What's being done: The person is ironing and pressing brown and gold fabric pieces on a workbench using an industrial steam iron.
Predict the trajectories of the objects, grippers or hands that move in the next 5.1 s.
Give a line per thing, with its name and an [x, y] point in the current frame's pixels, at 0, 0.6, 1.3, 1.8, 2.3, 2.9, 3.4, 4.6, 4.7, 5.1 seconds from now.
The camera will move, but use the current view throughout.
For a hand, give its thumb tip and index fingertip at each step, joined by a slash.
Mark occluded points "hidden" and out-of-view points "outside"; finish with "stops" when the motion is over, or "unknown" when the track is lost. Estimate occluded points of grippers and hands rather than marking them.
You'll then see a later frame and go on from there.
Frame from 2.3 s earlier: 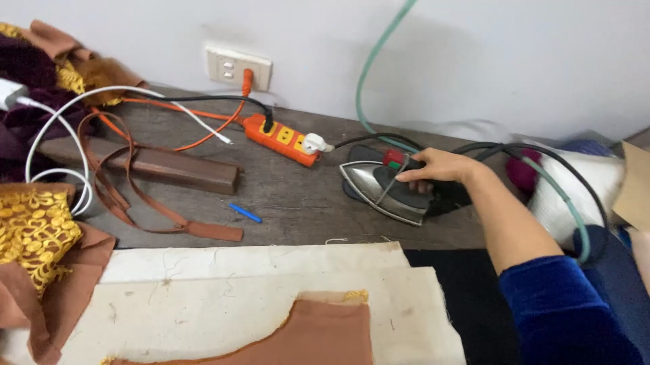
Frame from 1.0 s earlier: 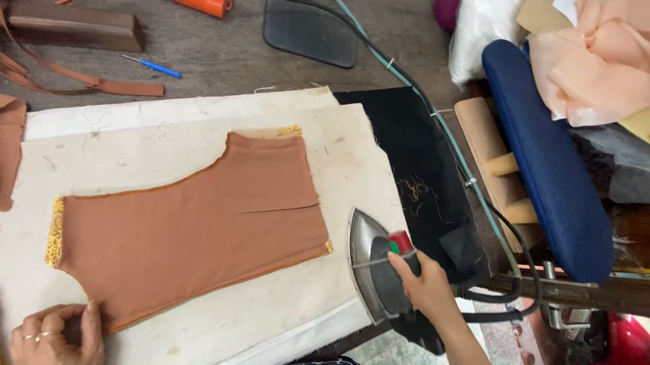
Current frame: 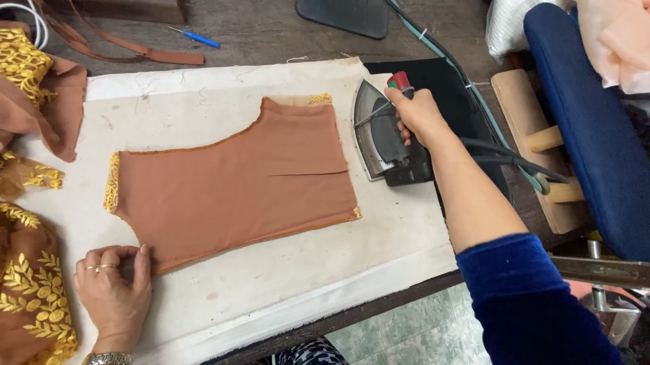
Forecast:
steam iron with black handle: [393, 135] [416, 197] [389, 125] [403, 148] [420, 216] [421, 231] [417, 230] [345, 245] [331, 250] [264, 267]
left hand: [143, 249]/[132, 255] [142, 249]/[131, 258] [355, 238]/[354, 215] [363, 242]/[356, 218] [359, 246]/[357, 225] [358, 244]/[357, 216] [343, 252]/[345, 228] [203, 274]/[205, 264] [193, 281]/[194, 273] [168, 303]/[172, 290]
right hand: [386, 88]/[400, 114] [410, 161]/[424, 185] [382, 79]/[394, 104] [391, 111]/[411, 136] [420, 205]/[422, 208] [421, 231]/[422, 226] [414, 230]/[419, 224] [336, 247]/[356, 245] [323, 254]/[345, 251] [253, 273]/[284, 270]

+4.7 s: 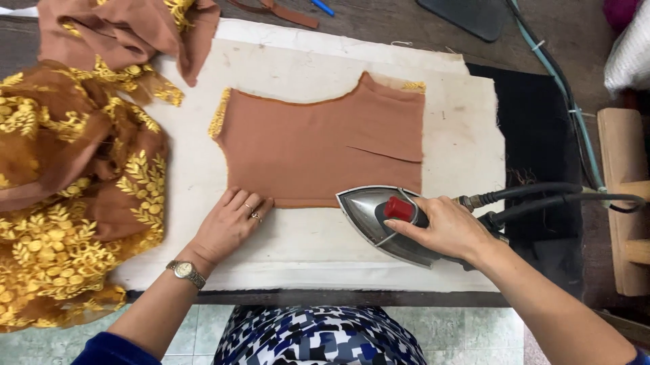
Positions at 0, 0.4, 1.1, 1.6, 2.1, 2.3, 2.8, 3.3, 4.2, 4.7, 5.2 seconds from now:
steam iron with black handle: [399, 223] [337, 218] [218, 212] [403, 237] [518, 283] [499, 256] [447, 196] [403, 211] [397, 181] [404, 118] [495, 94]
left hand: [261, 215]/[263, 209] [239, 226]/[244, 217] [139, 217]/[148, 205] [130, 203]/[138, 193] [240, 179]/[241, 161] [265, 177]/[264, 159] [336, 144]/[352, 132] [385, 115]/[398, 111] [389, 89]/[407, 87] [269, 123]/[280, 98] [177, 199]/[177, 179]
right hand: [392, 224]/[410, 229] [327, 220]/[353, 226] [189, 216]/[231, 213] [393, 234]/[409, 237] [531, 259]/[540, 290] [505, 240]/[515, 264] [447, 201]/[452, 202] [382, 231]/[415, 225] [371, 188]/[401, 192] [395, 99]/[415, 111] [496, 51]/[504, 81]

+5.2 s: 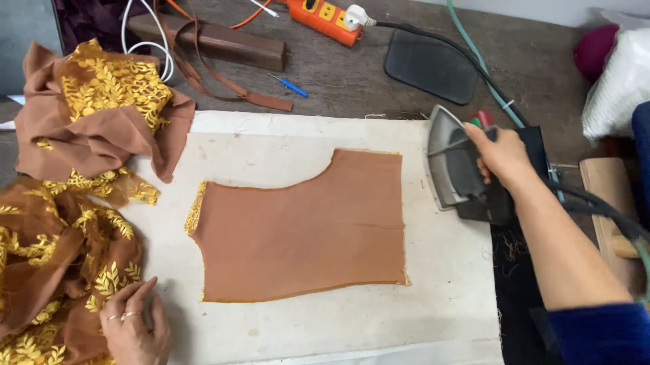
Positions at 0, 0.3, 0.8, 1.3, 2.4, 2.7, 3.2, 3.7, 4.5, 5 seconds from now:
steam iron with black handle: [470, 167] [485, 207] [376, 251] [274, 245] [292, 243] [283, 241] [253, 227] [238, 215] [237, 217] [219, 222]
left hand: [157, 297]/[155, 278] [271, 261]/[281, 258] [201, 248]/[204, 225] [209, 211]/[196, 209] [223, 198]/[204, 191] [207, 188]/[193, 188] [200, 199]/[196, 190] [180, 208]/[177, 207] [200, 219]/[193, 212] [181, 222]/[174, 218]
right hand: [466, 127]/[477, 154] [488, 173]/[513, 217] [368, 248]/[388, 243] [261, 252]/[293, 239] [283, 241]/[308, 247] [272, 238]/[297, 244] [238, 223]/[269, 223] [223, 206]/[256, 207] [220, 208]/[253, 209] [205, 215]/[237, 218]

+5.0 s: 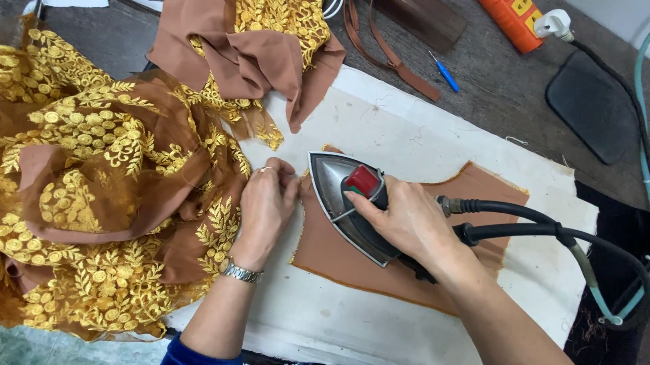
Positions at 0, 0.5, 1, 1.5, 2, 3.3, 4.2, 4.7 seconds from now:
steam iron with black handle: [361, 208] [385, 232] [412, 256] [360, 240] [380, 199] [532, 292] outside [608, 214]
left hand: [297, 183]/[292, 176] [291, 196]/[289, 192] [305, 191]/[296, 189] [288, 190]/[286, 183] [273, 208]/[274, 203] [279, 251]/[272, 246] [301, 271]/[294, 249] [392, 309]/[408, 295]
right hand: [352, 196]/[378, 210] [380, 223]/[408, 236] [407, 250]/[424, 258] [355, 233]/[382, 238] [366, 170]/[392, 186] [525, 273]/[531, 269] [552, 246]/[564, 238] [626, 181]/[627, 183]

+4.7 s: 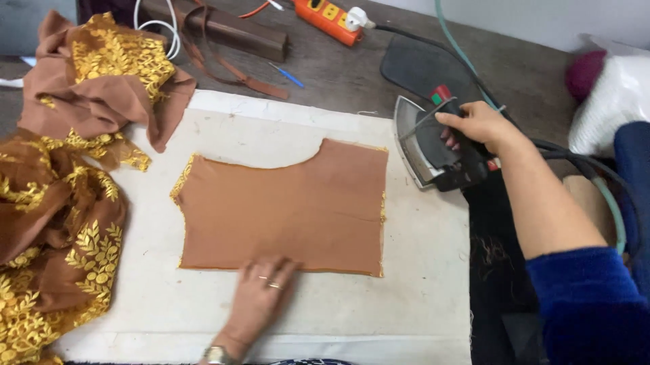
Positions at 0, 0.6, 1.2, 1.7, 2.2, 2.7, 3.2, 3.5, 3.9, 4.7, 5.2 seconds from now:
steam iron with black handle: [441, 145] [377, 188] [338, 231] [392, 170] [425, 115] [434, 114] stops
brown bodice piece with gold lace: [284, 213] [284, 213] [284, 213] [284, 213] [284, 213] [284, 213] [284, 213] [284, 213] [287, 217] [296, 217] [298, 173]
left hand: [286, 281]/[294, 261] [225, 263]/[223, 253] [211, 267]/[203, 260] [209, 270]/[202, 261] [209, 270]/[202, 261] [212, 261]/[207, 255] [247, 238]/[243, 224] [281, 244]/[279, 232] [309, 208]/[309, 195] [295, 199]/[299, 195] [286, 199]/[289, 197]
right hand: [439, 115]/[451, 118] [362, 167]/[378, 179] [322, 237]/[349, 234] [377, 145]/[393, 154] [415, 77]/[436, 101] [399, 176]/[391, 168] [378, 180]/[375, 175] [388, 165]/[386, 157] [385, 171]/[382, 167] [404, 170]/[404, 164] [380, 230]/[379, 223]

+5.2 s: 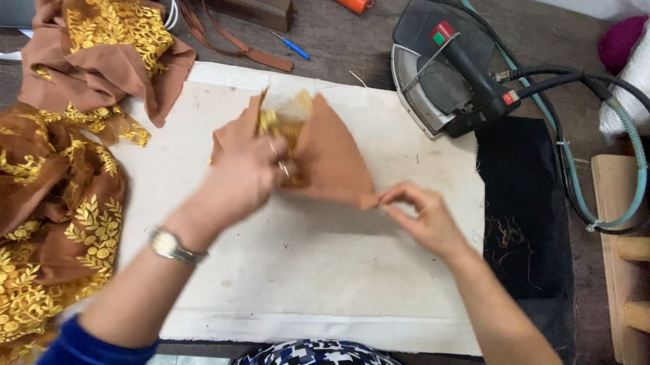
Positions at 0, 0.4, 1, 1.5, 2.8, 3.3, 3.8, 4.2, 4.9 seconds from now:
steam iron with black handle: [448, 86] [448, 86] [448, 86] [448, 86] [441, 97] [400, 211] [367, 207] [439, 159] [430, 106]
brown bodice piece with gold lace: [300, 150] [298, 204] [304, 207] [306, 206] [307, 206] [303, 204] [297, 201] [306, 204] [303, 204]
left hand: [284, 175]/[287, 173] [312, 258]/[303, 244] [308, 159]/[313, 151] [326, 207]/[328, 194] [322, 223]/[306, 215] [287, 213]/[289, 218] [286, 225]/[284, 232] [280, 234]/[279, 240] [254, 243]/[252, 242]
right hand: [385, 210]/[383, 203] [381, 271]/[379, 267] [365, 248]/[362, 246] [336, 163]/[340, 153] [428, 61]/[456, 95] [398, 210]/[419, 210] [353, 223]/[389, 215] [424, 150]/[448, 162] [339, 179]/[311, 151]

